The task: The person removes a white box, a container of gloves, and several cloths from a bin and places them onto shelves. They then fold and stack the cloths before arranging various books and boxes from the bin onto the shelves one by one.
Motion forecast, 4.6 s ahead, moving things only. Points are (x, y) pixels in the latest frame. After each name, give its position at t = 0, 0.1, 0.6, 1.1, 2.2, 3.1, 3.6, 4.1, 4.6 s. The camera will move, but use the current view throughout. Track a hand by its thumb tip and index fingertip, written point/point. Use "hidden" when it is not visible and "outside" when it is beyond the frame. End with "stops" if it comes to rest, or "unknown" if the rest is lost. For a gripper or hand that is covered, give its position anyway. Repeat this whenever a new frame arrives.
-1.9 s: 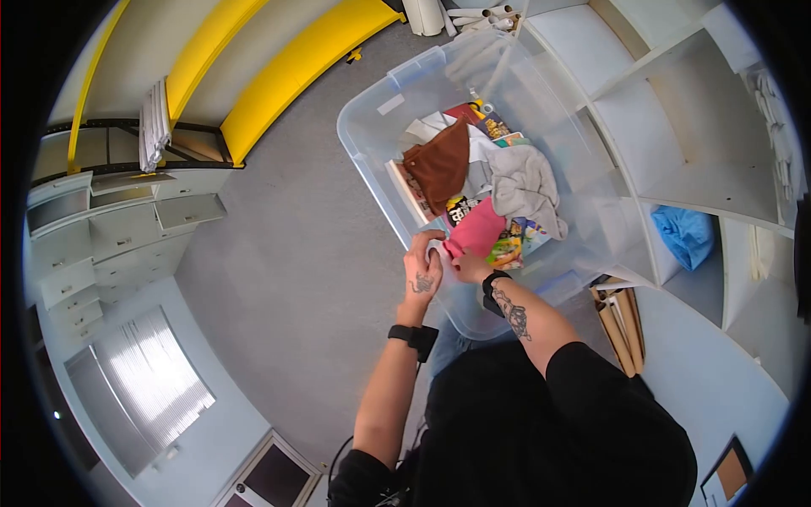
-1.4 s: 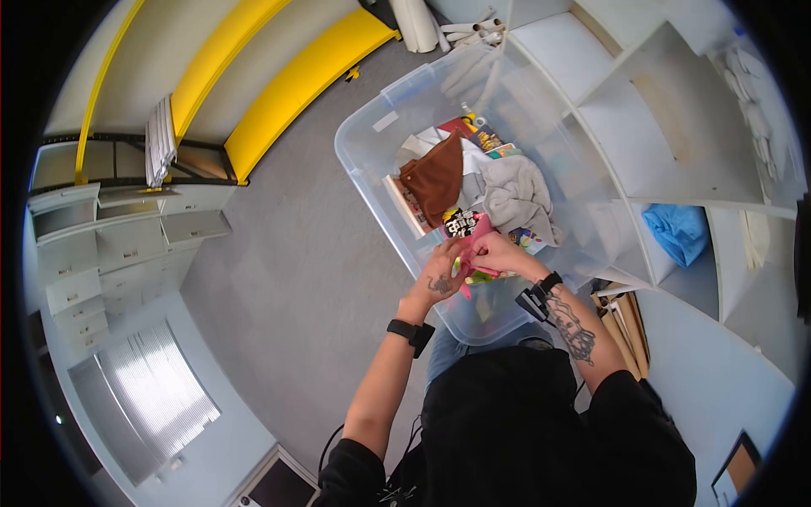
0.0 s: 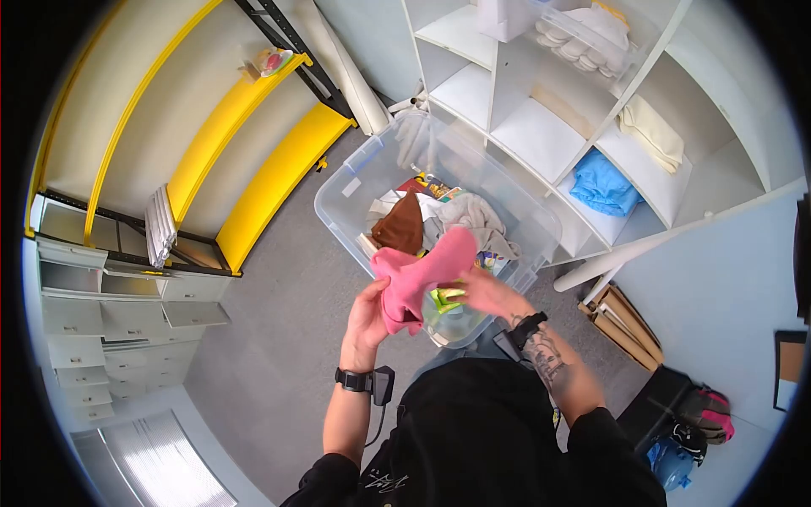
pink cloth: (422, 273) (414, 285) (431, 298) (447, 281) (450, 273) (471, 244) (469, 265) (567, 240) (680, 155)
left hand: (387, 278)/(405, 268) (376, 281)/(393, 271) (365, 294)/(374, 281) (369, 264)/(375, 252) (381, 247)/(391, 243) (450, 251)/(451, 231) (444, 250)/(434, 235) (555, 235)/(554, 217) (666, 147)/(666, 137)
right hand: (461, 269)/(444, 268) (444, 282)/(431, 276) (485, 292)/(481, 270) (519, 273)/(521, 247) (506, 252)/(504, 251) (480, 279)/(472, 256) (497, 282)/(492, 255) (604, 270)/(601, 242) (686, 177)/(686, 170)

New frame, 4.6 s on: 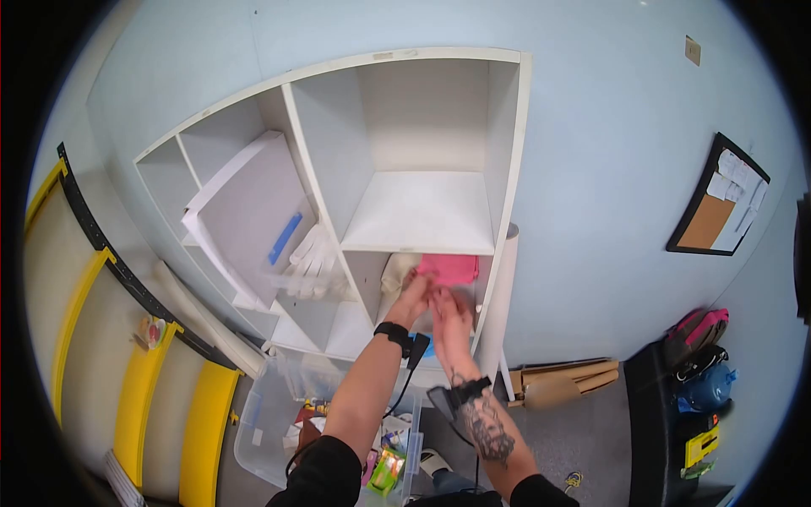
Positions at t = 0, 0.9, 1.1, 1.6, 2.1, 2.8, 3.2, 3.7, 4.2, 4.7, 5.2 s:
light grey towel: (352, 422) (352, 422) (352, 422) (354, 419) (340, 428) (354, 465) (342, 498) outside (338, 474) (317, 453) (284, 416)
left hand: (433, 275)/(430, 266) (313, 456)/(316, 447) (310, 479)/(310, 471) (315, 495)/(315, 487) (325, 471)/(320, 463) (322, 479)/(323, 470) outside/(291, 505) outside/(307, 506) (280, 502)/(280, 492) (267, 494)/(257, 477) (208, 450)/(211, 443)
right hand: (445, 296)/(447, 287) (357, 406)/(355, 405) (368, 442)/(363, 441) (364, 455)/(362, 445) (343, 419)/(341, 420) (376, 442)/(365, 442) (369, 465)/(363, 466) (392, 462)/(375, 474) (378, 442)/(375, 430) (370, 428)/(360, 417) (331, 378)/(325, 366)

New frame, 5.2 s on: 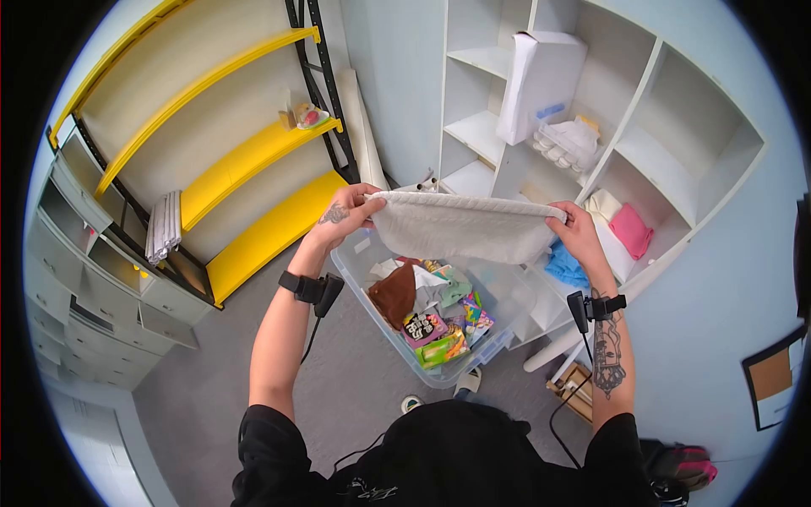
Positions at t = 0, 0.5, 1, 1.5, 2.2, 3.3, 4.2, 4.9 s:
light grey towel: (464, 227) (464, 184) (457, 209) (463, 277) (550, 287) (617, 219) (611, 217) (611, 217)
left hand: (384, 201)/(386, 199) (361, 152)/(358, 155) (363, 167)/(369, 172) (459, 268)/(454, 251) (532, 256)/(541, 248) (591, 215)/(591, 215) (402, 308)/(404, 306) (402, 317)/(402, 308)
right hand: (548, 220)/(547, 210) (573, 169)/(565, 165) (553, 181)/(558, 179) (471, 271)/(472, 257) (595, 324)/(564, 304) (605, 195)/(610, 184) (537, 254)/(539, 248) (481, 309)/(480, 308)

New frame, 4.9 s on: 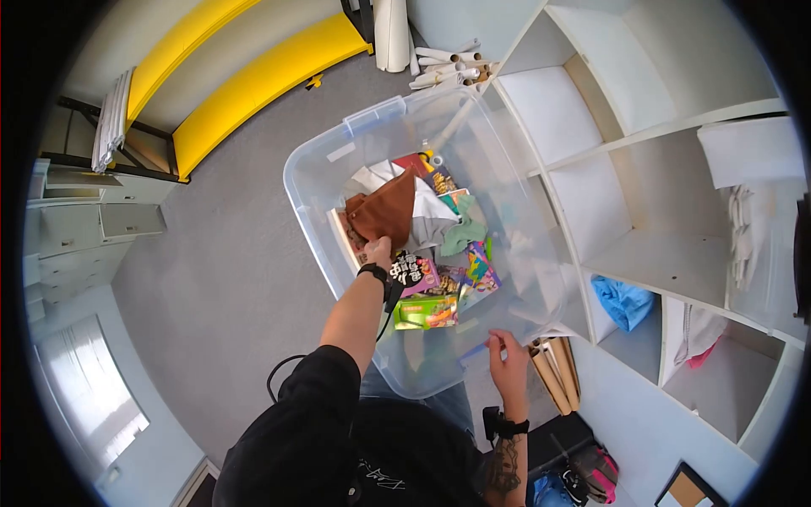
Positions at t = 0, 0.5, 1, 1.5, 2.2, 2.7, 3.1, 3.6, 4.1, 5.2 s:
brown cloth: (384, 210) (407, 243) (460, 378) (482, 406) (471, 384) (491, 384) (478, 367) (489, 416) (544, 427) (708, 370)
left hand: (385, 254)/(387, 241) (405, 276)/(412, 268) (435, 413)/(453, 382) (388, 414)/(402, 375) (402, 362)/(405, 330) (397, 363)/(397, 345) (396, 326)/(416, 316) (444, 383)/(444, 369) (520, 404)/(518, 380) (723, 333)/(730, 323)
right hand: (493, 340)/(491, 334) (481, 336)/(482, 326) (476, 337)/(479, 328) (573, 371)/(572, 347) (547, 384)/(552, 366) (572, 389)/(575, 371) (582, 352)/(569, 343) (553, 409)/(559, 393) (528, 456)/(529, 448) (697, 369)/(698, 367)

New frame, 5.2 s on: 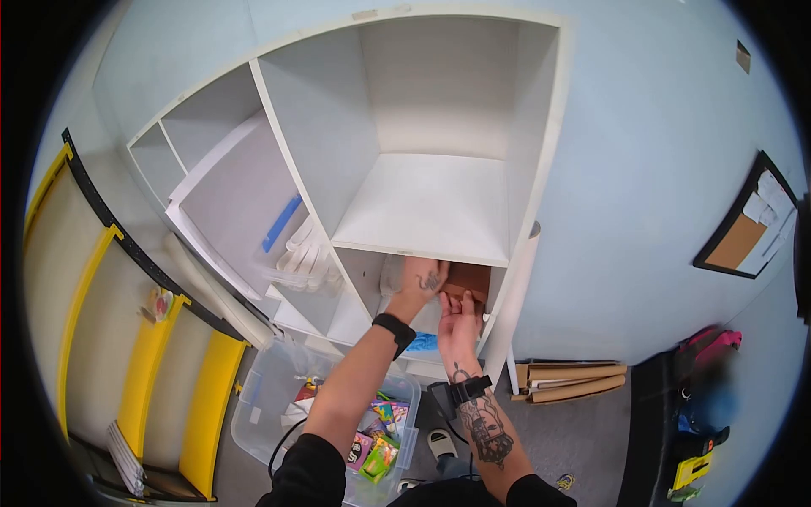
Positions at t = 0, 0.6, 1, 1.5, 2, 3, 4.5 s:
brown cloth: (466, 281) (445, 268) stops
small green cloth: (347, 397) (347, 397) (347, 397) (347, 397) (347, 397) (387, 424) (352, 403)
left hand: (445, 256)/(443, 244) (402, 346)/(408, 325) (298, 464)/(295, 456) (282, 479)/(283, 469) (284, 478)/(285, 469) (356, 431)/(367, 416) (300, 426)/(302, 416)
right hand: (465, 293)/(471, 289) (417, 350)/(412, 340) (352, 411)/(349, 416) (352, 423)/(352, 422) (349, 414)/(352, 414) (366, 396)/(353, 393) (354, 414)/(355, 407)

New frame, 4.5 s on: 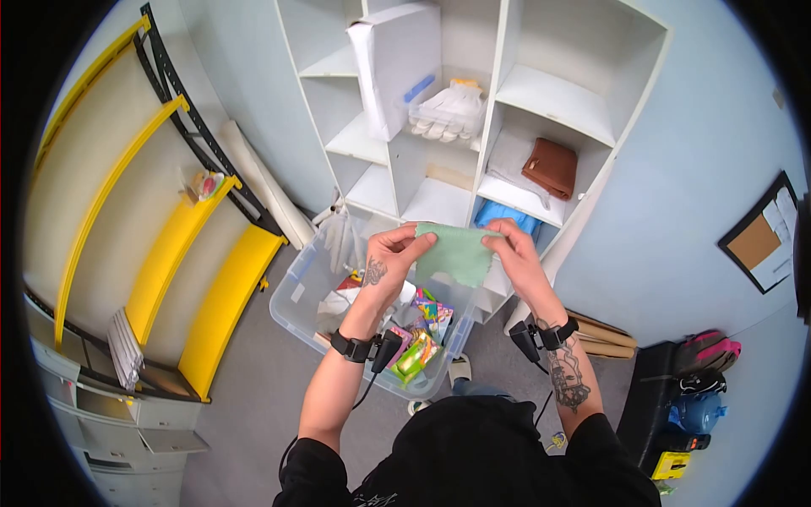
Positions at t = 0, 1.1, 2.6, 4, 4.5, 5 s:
small green cloth: (452, 253) (528, 158) (519, 149) stops
grey and white cloth: (342, 302) (342, 302) (342, 302) (339, 293) (409, 277) (414, 271)
left hand: (433, 239)/(436, 231) (516, 155)/(519, 126) (354, 355)/(349, 342) (354, 344)/(343, 336) (401, 290)/(399, 279) (367, 296)/(368, 282)
right hand: (483, 238)/(482, 235) (548, 167)/(553, 160) (418, 294)/(416, 295) (367, 280)/(366, 278) (424, 248)/(423, 254) (466, 231)/(454, 217)

